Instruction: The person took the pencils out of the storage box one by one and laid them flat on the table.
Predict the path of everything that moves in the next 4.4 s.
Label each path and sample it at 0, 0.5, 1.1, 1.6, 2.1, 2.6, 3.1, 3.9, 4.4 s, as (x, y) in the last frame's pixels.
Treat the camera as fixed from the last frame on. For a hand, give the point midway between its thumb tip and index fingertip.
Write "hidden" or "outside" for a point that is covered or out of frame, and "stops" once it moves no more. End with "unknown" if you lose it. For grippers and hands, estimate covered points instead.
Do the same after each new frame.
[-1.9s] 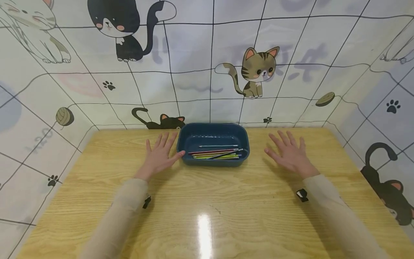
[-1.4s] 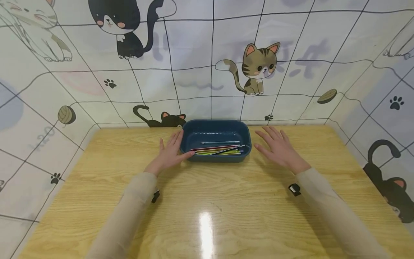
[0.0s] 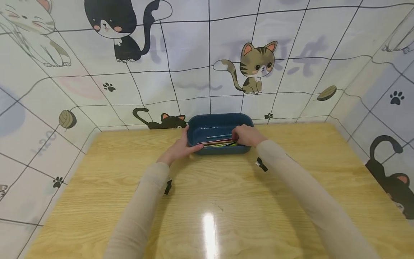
navy and silver striped pencil: (230, 144) (224, 139) (226, 133) (227, 134) (229, 146) (229, 163) (226, 170) stops
right hand: (238, 142) (235, 139) (235, 134) (239, 135) (242, 147) (241, 163) (239, 168) stops

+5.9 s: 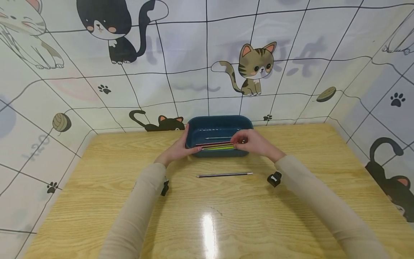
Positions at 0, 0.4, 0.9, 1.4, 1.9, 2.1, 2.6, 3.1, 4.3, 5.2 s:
teal striped pencil: (224, 138) (224, 138) (224, 138) (224, 138) (224, 137) (224, 137) (224, 131) (224, 132) (227, 154) (226, 170)
right hand: (236, 145) (234, 141) (229, 141) (228, 136) (229, 137) (230, 137) (227, 132) (227, 134) (235, 156) (234, 171)

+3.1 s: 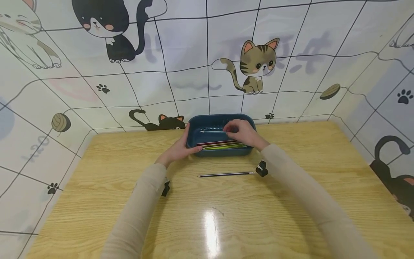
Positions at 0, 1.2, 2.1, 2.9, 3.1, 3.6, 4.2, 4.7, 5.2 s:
teal striped pencil: (225, 132) (228, 154) (228, 170) (227, 178) stops
right hand: (228, 133) (237, 156) (236, 171) (234, 177) (234, 178) (233, 177) (233, 178) (230, 178) (230, 169)

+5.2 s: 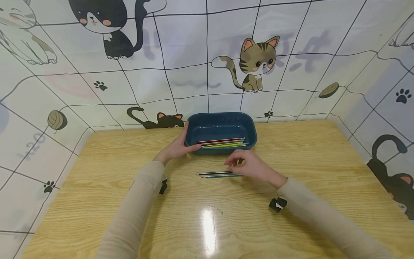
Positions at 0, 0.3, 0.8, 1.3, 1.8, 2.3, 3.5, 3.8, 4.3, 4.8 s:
red striped pencil: (220, 140) (220, 140) (220, 140) (220, 140) (220, 140) (219, 140) (220, 143) (221, 142) (220, 137) (221, 132)
right hand: (229, 167) (233, 160) (235, 146) (233, 138) (227, 137) (228, 140) (228, 142) (229, 142) (227, 137) (228, 134)

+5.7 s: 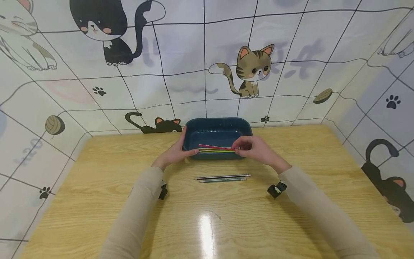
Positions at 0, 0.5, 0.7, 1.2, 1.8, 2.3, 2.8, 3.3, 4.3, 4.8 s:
red striped pencil: (224, 148) (223, 160) (223, 166) (223, 177) (224, 182) stops
right hand: (237, 151) (236, 162) (236, 168) (232, 177) (232, 182) (232, 182) (232, 182) (235, 170) (233, 144) (225, 143)

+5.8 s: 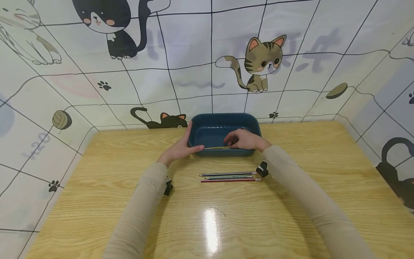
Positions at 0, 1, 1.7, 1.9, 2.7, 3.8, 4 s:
neon yellow-green pencil: (225, 148) hidden (224, 139) (224, 138) (225, 150) (228, 182) (229, 184)
yellow and black striped pencil: (224, 147) hidden (224, 136) (224, 129) stops
right hand: (230, 146) (228, 149) (228, 140) (228, 139) (230, 152) (234, 183) (234, 185)

